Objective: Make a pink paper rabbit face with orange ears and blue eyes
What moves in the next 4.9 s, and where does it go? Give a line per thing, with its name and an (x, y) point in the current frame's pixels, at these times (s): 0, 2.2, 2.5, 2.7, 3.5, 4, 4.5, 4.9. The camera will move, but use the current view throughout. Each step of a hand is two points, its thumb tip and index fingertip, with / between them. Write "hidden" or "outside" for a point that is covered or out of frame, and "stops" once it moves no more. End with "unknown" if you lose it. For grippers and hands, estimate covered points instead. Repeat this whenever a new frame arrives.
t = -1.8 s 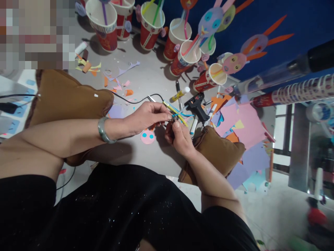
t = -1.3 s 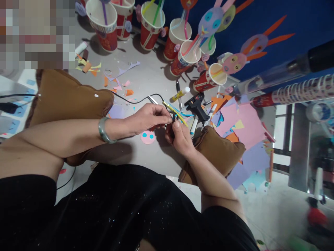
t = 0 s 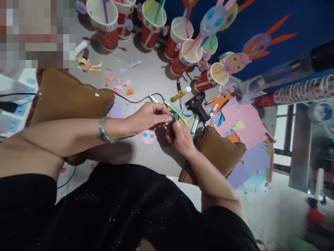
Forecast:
purple and black thread snips: (174, 121) hidden (187, 124) (187, 122) (186, 121) (185, 121) (185, 123) (185, 125)

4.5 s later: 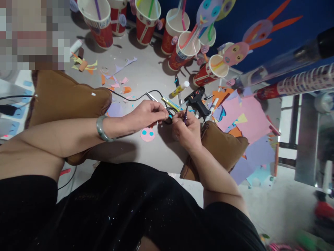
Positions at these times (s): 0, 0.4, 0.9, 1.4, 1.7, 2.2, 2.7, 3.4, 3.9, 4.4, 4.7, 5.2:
purple and black thread snips: (184, 119) (184, 121) (183, 124) (188, 118) (194, 114) (183, 118) (169, 118) (191, 111) (185, 113) stops
left hand: (165, 116)/(166, 118) (165, 117)/(165, 119) (164, 119)/(166, 121) (165, 115)/(166, 116) (161, 113)/(165, 114) (157, 118)/(162, 119) (148, 108)/(159, 106) (164, 117)/(167, 116) (170, 120)/(168, 121) (168, 117)/(165, 121) (168, 115)/(166, 118) (166, 112)/(162, 116)

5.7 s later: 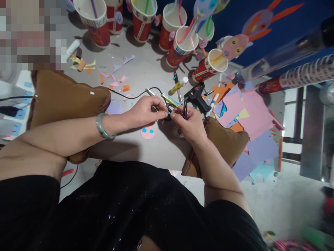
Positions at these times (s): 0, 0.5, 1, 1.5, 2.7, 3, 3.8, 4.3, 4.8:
purple and black thread snips: (185, 110) (184, 111) (185, 105) (175, 113) hidden hidden hidden hidden hidden
tiny blue paper piece: (170, 113) (169, 114) (168, 108) (168, 104) (169, 111) stops
left hand: (165, 114)/(165, 115) (165, 115)/(164, 116) (166, 109)/(166, 110) (167, 104)/(165, 105) (166, 110)/(166, 111) stops
right hand: (168, 113)/(173, 116) (166, 113)/(172, 117) (182, 103)/(177, 112) (176, 108)/(172, 118) (172, 114)/(171, 122) stops

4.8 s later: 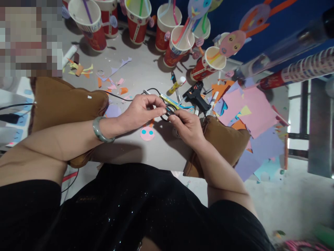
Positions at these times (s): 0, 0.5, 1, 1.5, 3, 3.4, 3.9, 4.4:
purple and black thread snips: hidden hidden (179, 104) (181, 110) (179, 109) (180, 107) (171, 118) (168, 120)
left hand: (165, 110)/(165, 111) (166, 110)/(164, 111) (169, 109)/(165, 111) (168, 114)/(164, 116) (164, 117)/(164, 117) (168, 117)/(164, 118) (169, 110)/(166, 110) (168, 110)/(164, 112)
right hand: (169, 116)/(172, 123) (169, 115)/(171, 124) (178, 108)/(176, 116) (166, 114)/(171, 116) (166, 115)/(172, 119) (170, 111)/(173, 117) (175, 111)/(164, 124) (171, 113)/(162, 124)

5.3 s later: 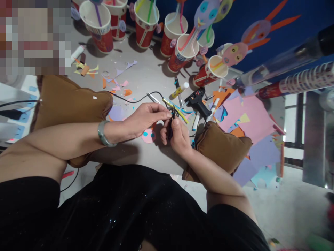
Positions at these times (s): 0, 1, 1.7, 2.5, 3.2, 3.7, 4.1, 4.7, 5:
purple and black thread snips: (172, 123) (172, 122) (186, 115) stops
right hand: (175, 116)/(165, 128) (176, 116)/(167, 128) (171, 117)/(172, 119) (171, 115)/(175, 121) (173, 115)/(175, 120) (171, 118)/(172, 119) (171, 118)/(172, 117) (173, 117)/(173, 121) (171, 116)/(174, 123)

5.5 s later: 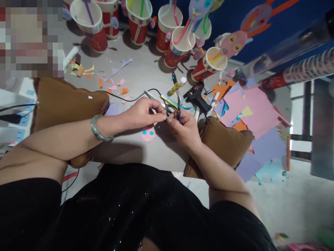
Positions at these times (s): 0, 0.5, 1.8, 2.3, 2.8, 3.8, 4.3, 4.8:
purple and black thread snips: (179, 112) (183, 106) (170, 117) (170, 118) (169, 118) (168, 118) (186, 120) hidden
tiny blue paper piece: (167, 117) (168, 115) (169, 112) (170, 112) (170, 112) (167, 112) (161, 98) (161, 96)
left hand: (164, 117)/(163, 119) (164, 115)/(162, 118) (167, 109)/(165, 112) (168, 111)/(166, 113) (169, 111)/(165, 113) (174, 109)/(166, 114) (162, 97)/(159, 99) (160, 97)/(160, 99)
right hand: (165, 116)/(169, 120) (175, 109)/(174, 120) (166, 119)/(165, 125) (165, 118)/(164, 125) (164, 118)/(163, 124) (164, 116)/(160, 120) (187, 113)/(182, 120) unknown

